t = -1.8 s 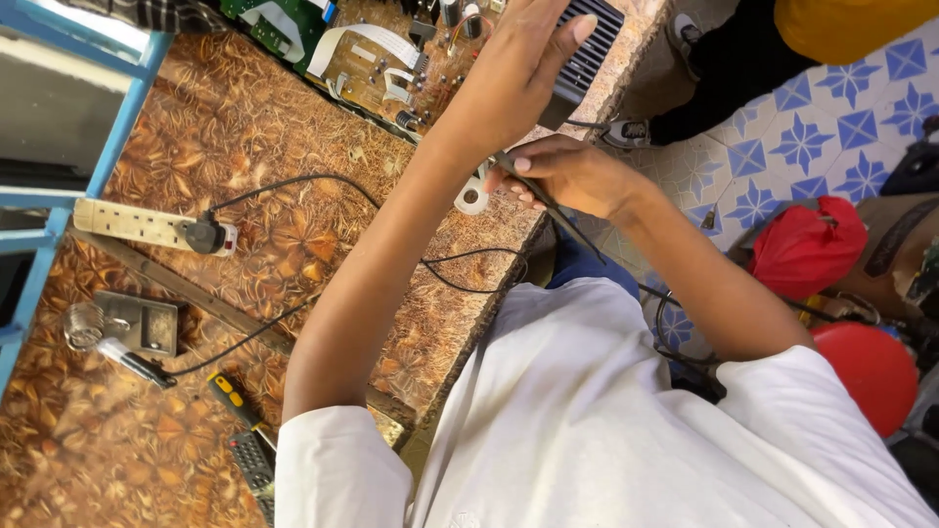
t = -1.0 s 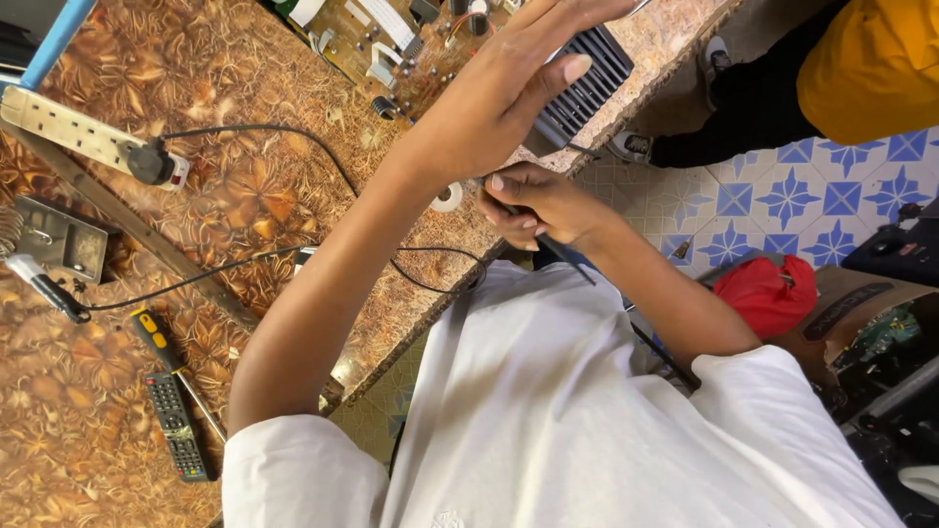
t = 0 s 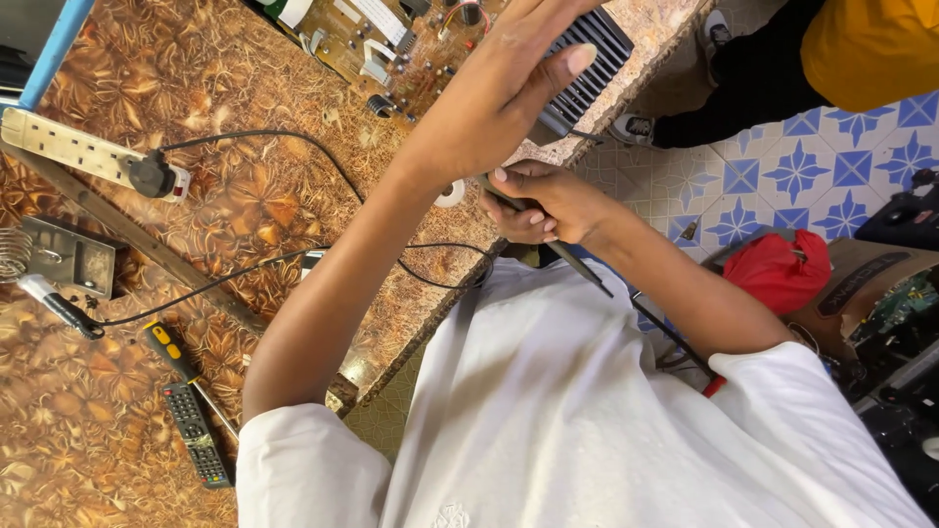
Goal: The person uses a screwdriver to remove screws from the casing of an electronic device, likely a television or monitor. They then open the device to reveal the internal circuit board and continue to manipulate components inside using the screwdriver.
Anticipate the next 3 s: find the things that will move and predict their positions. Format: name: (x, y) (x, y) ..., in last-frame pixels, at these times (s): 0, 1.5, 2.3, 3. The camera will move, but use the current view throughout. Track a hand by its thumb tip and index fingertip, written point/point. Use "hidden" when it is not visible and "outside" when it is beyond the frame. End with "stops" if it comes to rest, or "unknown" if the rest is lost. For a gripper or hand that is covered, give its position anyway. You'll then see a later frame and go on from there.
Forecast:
long dark metal file: (546, 238) (544, 230) (550, 239) (523, 212)

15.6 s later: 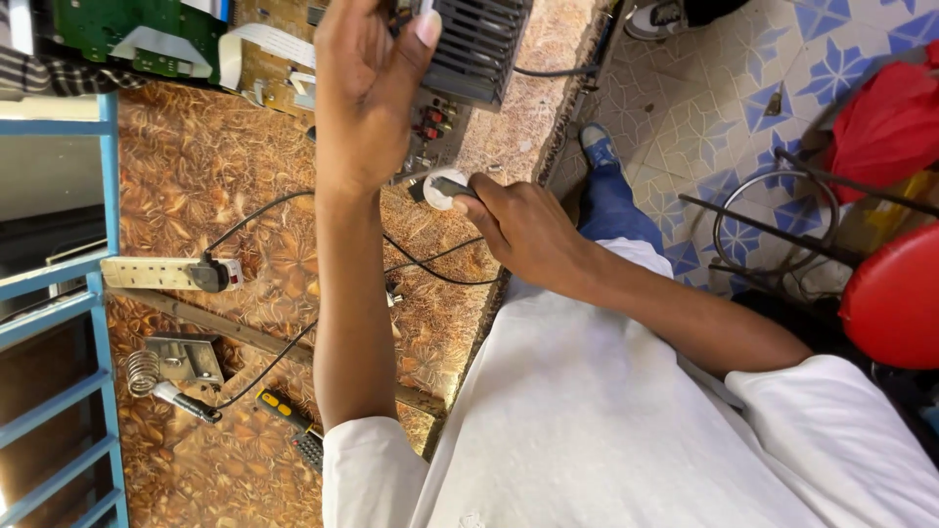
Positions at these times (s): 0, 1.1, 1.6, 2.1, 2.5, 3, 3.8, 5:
long dark metal file: (464, 192) (515, 209) (519, 215) (480, 202) (437, 188) (431, 174) (438, 182) (448, 149)
open electronic device chassis with circuit boards: (301, 62) (308, 104) (329, 106) (324, 112) (315, 118) (315, 109) (281, 102) (271, 115)
left hand: (434, 11)/outside (363, 244)/(377, 186) (376, 213)/(392, 180) (370, 213)/(385, 183) (371, 217)/(386, 189) (379, 203)/(384, 182) (382, 205)/(379, 186) (384, 211)/(382, 194)
right hand: (462, 204)/(479, 208) (516, 224)/(532, 231) (518, 225)/(533, 233) (484, 212)/(498, 224) (441, 198)/(454, 215) (429, 189)/(450, 186) (433, 193)/(451, 220) (452, 166)/(472, 178)

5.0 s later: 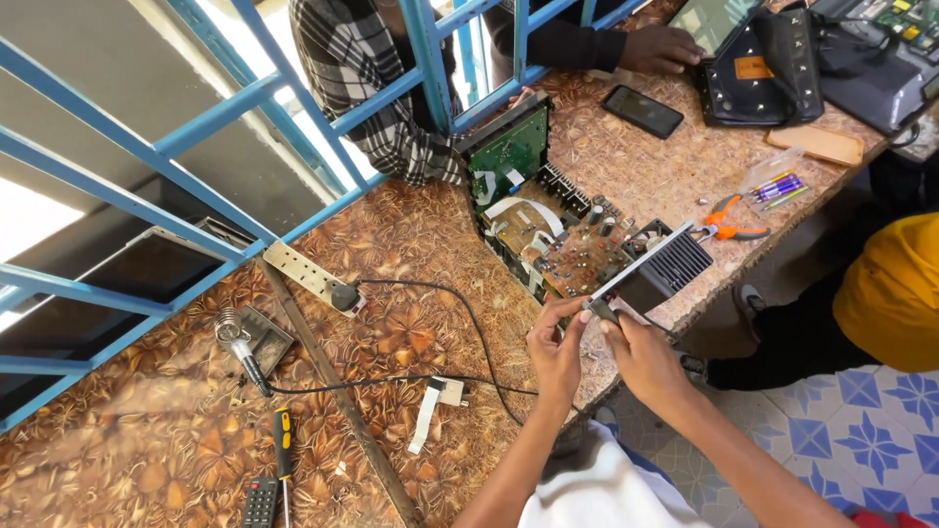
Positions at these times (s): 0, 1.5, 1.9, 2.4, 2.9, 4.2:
long dark metal file: (607, 314) (686, 375) (614, 320) (615, 336) (629, 357) (626, 325)
left hand: (588, 310)/(591, 302) (577, 314)/(579, 304) (575, 312)/(579, 304) (560, 317)/(563, 312) (581, 313)/(584, 307) (580, 314)/(585, 307)
right hand: (609, 323)/(607, 341) (614, 321)/(614, 325) (618, 321)/(613, 330) (619, 342)/(615, 345) (634, 363)/(630, 369) (635, 328)/(614, 347)

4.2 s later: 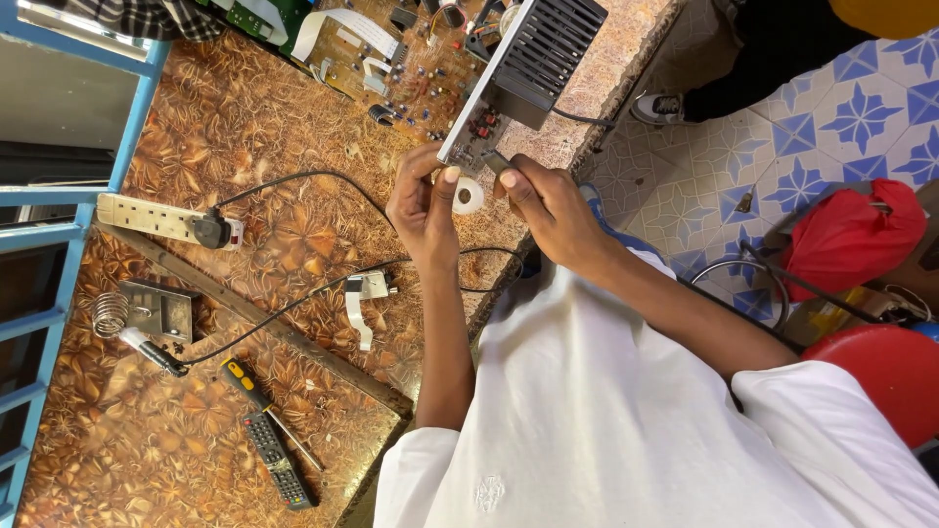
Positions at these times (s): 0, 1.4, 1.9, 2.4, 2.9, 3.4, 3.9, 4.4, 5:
long dark metal file: (502, 167) (515, 244) (593, 170) (644, 126) (621, 137) (590, 107) (638, 53) (658, 3) (646, 86)
open electronic device chassis with circuit boards: (411, 56) (405, 69) (405, 69) (405, 69) (405, 69) (392, 63) (379, 79) (393, 98) (413, 117)
small white spool: (465, 195) (465, 195) (465, 195) (458, 195) (371, 231) stops
left hand: (446, 169)/(449, 157) (497, 247)/(491, 238) (333, 183)/(260, 176) (480, 203)/(431, 175) (384, 223)/(351, 206) outside (215, 114)/(203, 118) (304, 231)/(266, 209) (501, 200)/(515, 189)
right hand: (511, 169)/(497, 200) (516, 238)/(525, 267) (583, 178)/(583, 183) (617, 131)/(622, 118) (594, 139)/(599, 126) (532, 122)/(581, 50) (568, 31)/outside outside (587, 17)/(598, 18)

